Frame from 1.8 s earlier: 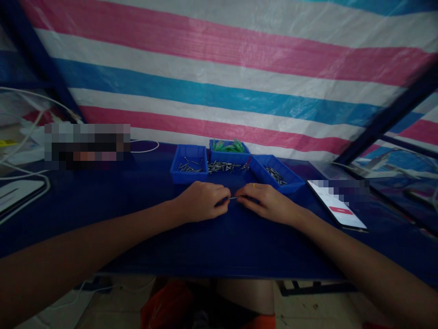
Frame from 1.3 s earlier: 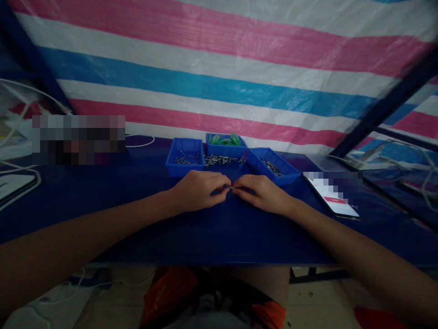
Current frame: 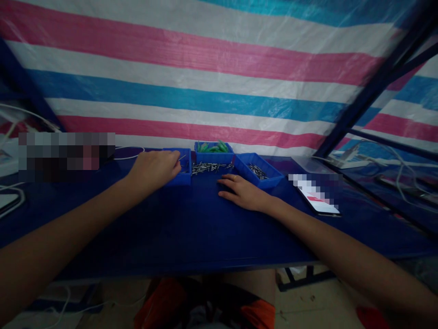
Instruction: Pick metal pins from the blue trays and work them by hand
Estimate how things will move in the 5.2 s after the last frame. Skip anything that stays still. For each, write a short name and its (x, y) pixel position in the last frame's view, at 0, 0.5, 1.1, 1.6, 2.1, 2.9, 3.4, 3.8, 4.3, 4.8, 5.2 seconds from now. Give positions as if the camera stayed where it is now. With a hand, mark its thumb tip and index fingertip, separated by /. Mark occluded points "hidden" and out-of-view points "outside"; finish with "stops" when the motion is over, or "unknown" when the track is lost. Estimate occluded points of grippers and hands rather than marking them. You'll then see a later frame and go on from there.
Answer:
thin metal pin: hidden hidden hidden (215, 191) (215, 198) (216, 195) (220, 199) (218, 199) (218, 199) (217, 195) (217, 194)
left hand: (180, 163)/(172, 164) (204, 202)/(198, 201) (207, 204)/(200, 204) (209, 195)/(203, 193) (207, 199)/(204, 199) (209, 202)/(206, 197) (208, 201)/(208, 197) (208, 201)/(208, 197) (208, 200)/(211, 195) (208, 201)/(212, 195) (211, 196)/(210, 195)
right hand: (219, 194)/(216, 182) (214, 179)/(217, 175) (222, 168)/(223, 169) (223, 192)/(223, 196) (223, 195)/(224, 198) (225, 195)/(223, 198) (229, 199)/(229, 203) (228, 200)/(228, 205) (229, 200)/(228, 205) (225, 196)/(224, 200) (223, 197)/(223, 199)

